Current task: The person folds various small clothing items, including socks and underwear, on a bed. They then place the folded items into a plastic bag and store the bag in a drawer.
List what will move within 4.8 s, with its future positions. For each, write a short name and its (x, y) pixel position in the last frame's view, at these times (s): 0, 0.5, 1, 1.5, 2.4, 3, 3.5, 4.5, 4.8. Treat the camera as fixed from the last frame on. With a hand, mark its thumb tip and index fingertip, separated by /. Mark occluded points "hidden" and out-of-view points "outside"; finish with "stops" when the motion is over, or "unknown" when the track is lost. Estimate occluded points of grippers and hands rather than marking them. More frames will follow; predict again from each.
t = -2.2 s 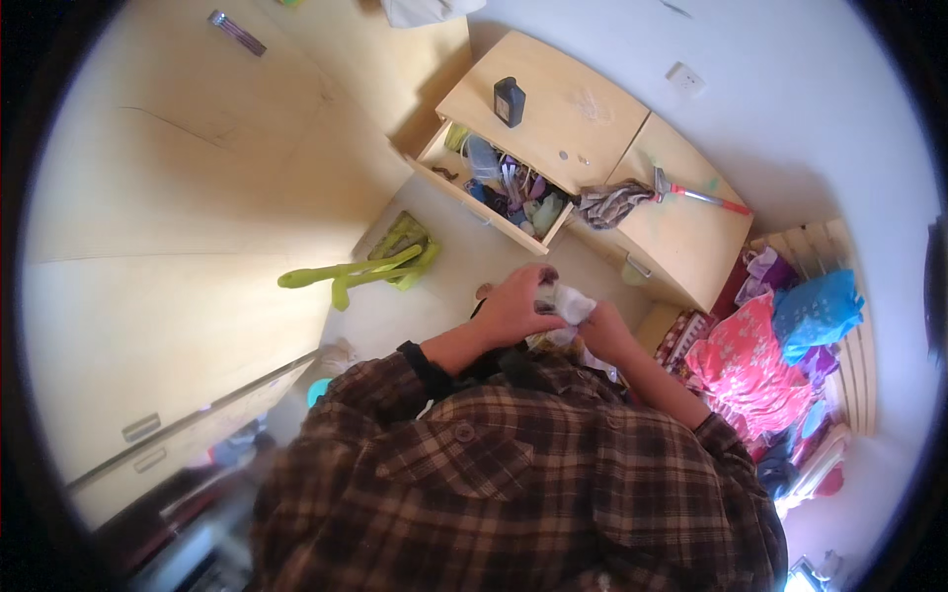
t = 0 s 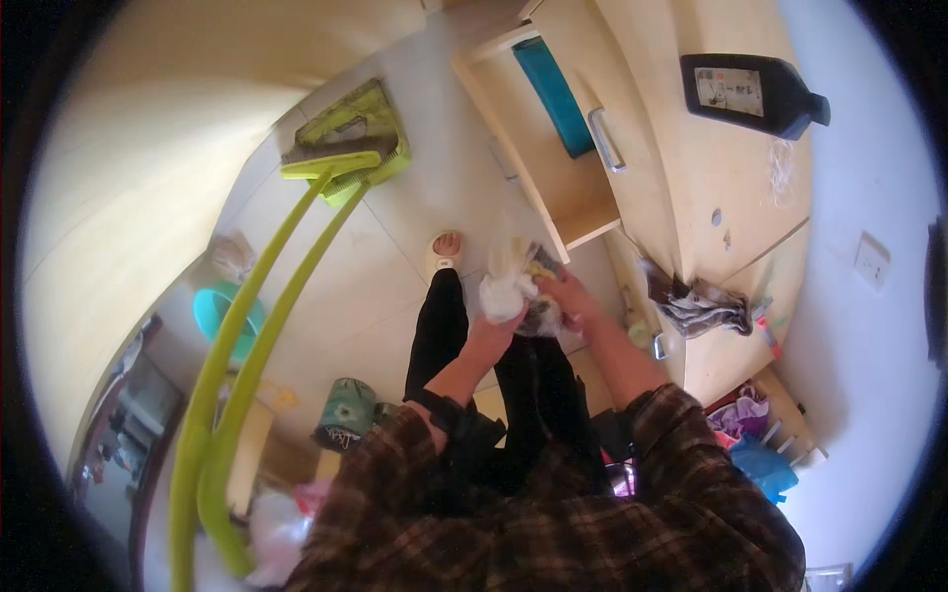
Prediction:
bundle of folded socks: (517, 290) (571, 187) (577, 177) (577, 177) hidden hidden hidden hidden hidden
white sock: hidden hidden hidden hidden (432, 514) (432, 514) (432, 514) (469, 504) (495, 519)
pale pink sock: hidden hidden hidden hidden (447, 520) (447, 520) (447, 520) (460, 516) (480, 530)
mint green sock: hidden hidden hidden hidden (461, 506) (461, 506) (461, 506) (454, 528) (484, 548)
left hand: (517, 306)/(508, 291) (459, 388)/(459, 357) (441, 375)/(440, 351) (367, 342)/(371, 320) (546, 503)/(548, 491) (527, 529)/(524, 523) (497, 538)/(499, 530) (469, 511)/(468, 503) (499, 523)/(495, 514)
right hand: (534, 279)/(535, 264) (602, 198)/(599, 197) (541, 351)/(540, 338) (465, 483)/(468, 471) (398, 509)/(399, 501) (385, 505)/(385, 497) (421, 520)/(420, 515) (432, 528)/(434, 529) (427, 535)/(427, 530)

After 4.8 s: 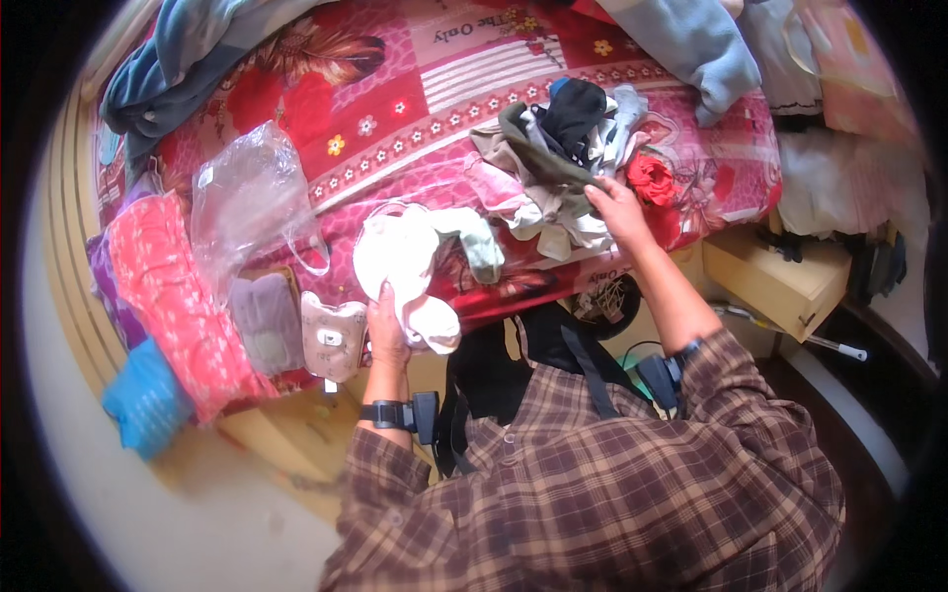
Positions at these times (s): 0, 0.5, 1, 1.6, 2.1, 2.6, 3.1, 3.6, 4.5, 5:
white sock: (396, 255) (365, 272) (376, 294) (400, 339) (372, 293) (389, 296) (384, 301) (386, 299) (444, 332) (441, 324)
pale pink sock: (428, 318) (401, 314) (413, 334) (474, 313) (474, 251) (485, 242) (481, 253) (477, 387) (451, 340) (450, 335)
olive green sock: (539, 154) (446, 183) (395, 195) stops
left hand: (387, 284)/(398, 272) (379, 302)/(364, 287) (367, 325)/(386, 311) (381, 352)/(390, 342) (378, 320)/(379, 311) (397, 327)/(396, 315) (404, 332)/(399, 319) (390, 329)/(387, 309) (439, 360)/(443, 333) (432, 353)/(434, 327)
right hand: (586, 187)/(580, 181) (463, 237)/(445, 216) (461, 263)/(461, 233) (464, 301)/(451, 292) (474, 303)/(479, 270) (496, 292)/(496, 274) (485, 287)/(482, 282) (471, 397)/(475, 390) (477, 299)/(472, 305) (458, 358)/(459, 341)

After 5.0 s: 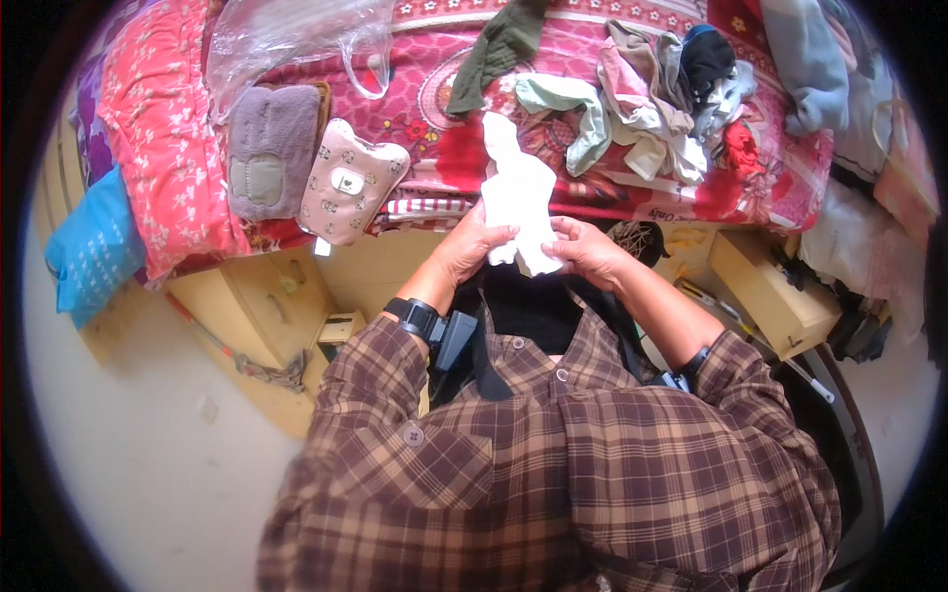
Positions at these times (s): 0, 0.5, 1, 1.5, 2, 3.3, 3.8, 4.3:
white sock: (508, 200) (509, 202) (580, 160) (549, 138) (558, 158) (583, 124) (601, 155) (566, 200)
pale pink sock: (530, 212) (552, 182) (561, 182) (572, 184) (580, 198) (565, 138) (595, 183) (573, 219)
left hand: (518, 223)/(518, 194) (502, 211)/(495, 186) (550, 190)/(549, 181) (569, 205)/(549, 188) (611, 228)/(608, 204) (557, 149)/(522, 123) (614, 196)/(623, 166) (528, 159)/(523, 138)
right hand: (542, 240)/(535, 223) (599, 196)/(575, 184) (581, 193)/(572, 174) (601, 165)/(591, 155) (599, 140)/(591, 131) (597, 140)/(583, 114) (618, 128)/(622, 111) (650, 233)/(570, 169)

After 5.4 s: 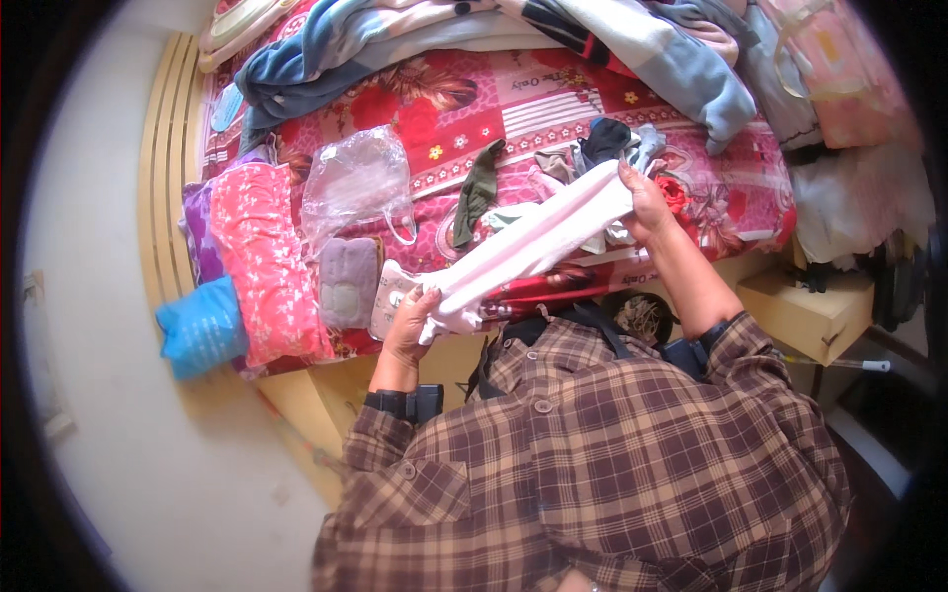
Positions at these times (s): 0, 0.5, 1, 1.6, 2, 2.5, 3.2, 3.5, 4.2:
white sock: (511, 255) (439, 286) (426, 280) (482, 278) (489, 264) (486, 268) (495, 279) (499, 257) (523, 248)
pale pink sock: (538, 238) (566, 202) (536, 253) (487, 317) (500, 233) (531, 236) (517, 286) (524, 267) (540, 235)
left hand: (434, 287)/(445, 278) (413, 273)/(417, 258) (421, 274)/(422, 253) (483, 288)/(489, 275) (471, 271)/(470, 253) (474, 279)/(471, 268) (516, 292)/(511, 269) (506, 270)/(502, 246) (531, 266)/(514, 249)
right hand: (620, 161)/(604, 166) (615, 169)/(606, 168) (549, 234)/(540, 224) (517, 262)/(506, 226) (508, 236)/(508, 235) (543, 236)/(543, 227) (516, 300)/(511, 278) (521, 276)/(512, 263) (527, 232)/(534, 213)

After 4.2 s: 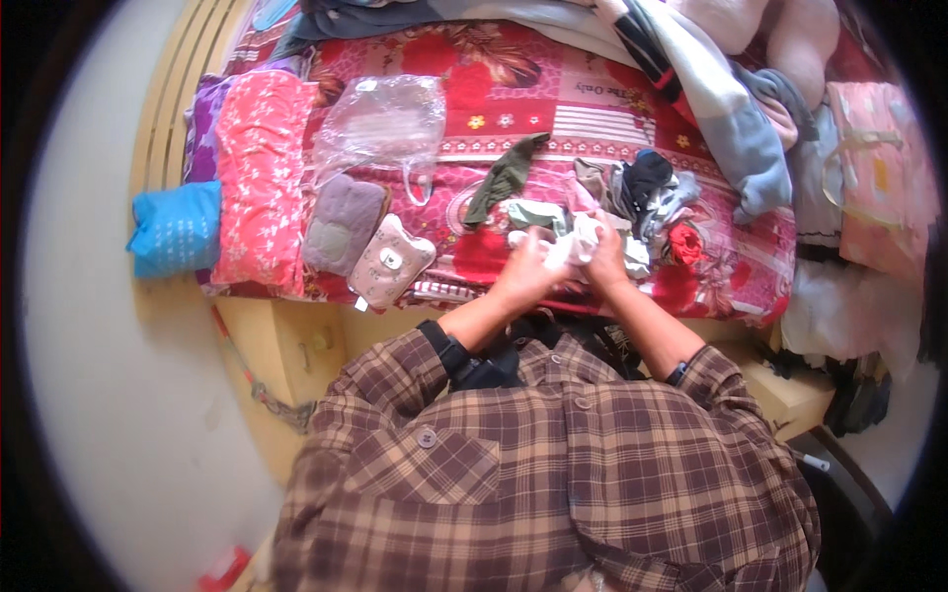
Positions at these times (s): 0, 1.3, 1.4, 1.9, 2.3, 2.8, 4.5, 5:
white sock: (563, 247) (545, 281) (545, 284) (527, 270) (525, 261) (518, 268) (391, 160) (391, 160)
pale pink sock: (584, 240) (550, 295) (550, 298) (530, 280) (524, 275) (508, 285) (399, 181) (399, 181)
beige sock: (591, 176) (591, 176) (591, 176) (591, 176) (591, 176) (591, 176) (596, 209) (538, 241)
left hand: (571, 268)/(554, 244) (570, 272)/(577, 262) (573, 275)/(579, 267) (560, 289)/(555, 274) (534, 283)/(529, 274) (501, 294)/(509, 290) (502, 285)/(503, 278) (523, 272)/(526, 267)
right hand: (570, 232)/(581, 217) (570, 283)/(566, 264) (568, 285)/(566, 268) (561, 280)/(560, 275) (549, 288)/(547, 276) (512, 291)/(517, 283) (584, 251)/(586, 248) (557, 292)/(555, 284)

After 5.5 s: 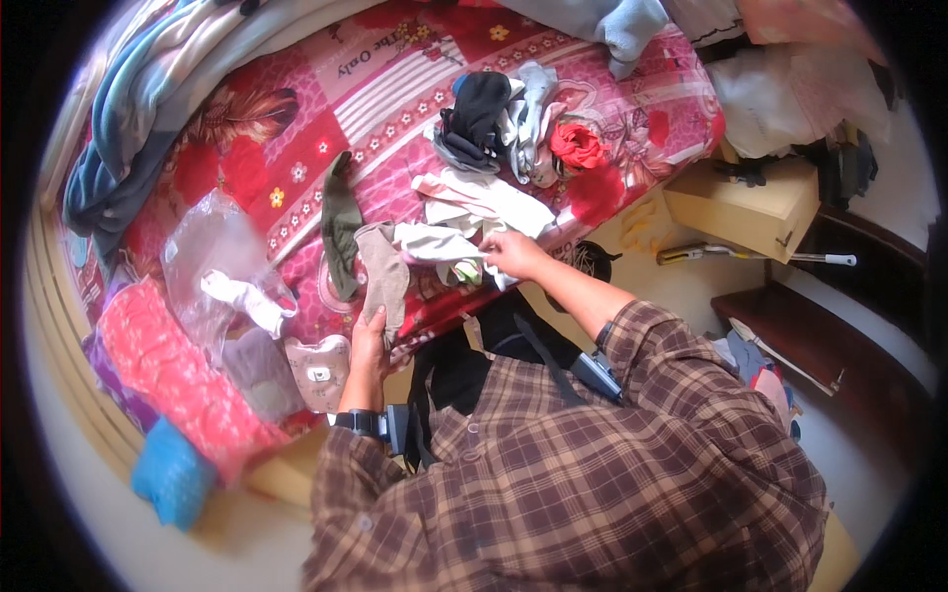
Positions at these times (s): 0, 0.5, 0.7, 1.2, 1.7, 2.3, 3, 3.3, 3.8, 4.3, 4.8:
beige sock: (382, 278) (395, 281) (391, 281) (381, 260) (370, 250) (370, 250) (370, 250) (370, 250) (370, 250) (370, 250) hidden
light gray sock: (527, 133) (527, 133) (527, 133) (525, 158) (435, 267) (384, 291) (421, 331) (415, 349) (395, 336) (402, 385) (354, 365)
light gray sock: (536, 86) (536, 86) (536, 86) (536, 86) (513, 141) (482, 222) (473, 279) (506, 253) (473, 362) (449, 297) (486, 332)
black sock: (477, 112) (432, 110) (401, 117) stops
left hand: (384, 307)/(386, 295) (403, 322)/(398, 307) (402, 321)/(394, 306) (418, 303)/(409, 286) (425, 276)/(432, 280) (395, 296)/(402, 292) (414, 304)/(434, 288) (418, 330)/(426, 303) (415, 328)/(423, 297) (408, 334)/(431, 321) (343, 345)/(362, 312)
right hand: (485, 258)/(481, 247) (442, 186)/(427, 161) (459, 200)/(452, 189) (557, 185)/(561, 175) (503, 257)/(501, 234) (532, 208)/(521, 199) (472, 246)/(469, 238) (513, 237)/(514, 217) (487, 348)/(477, 338) (442, 304)/(441, 280) (499, 338)/(485, 327)

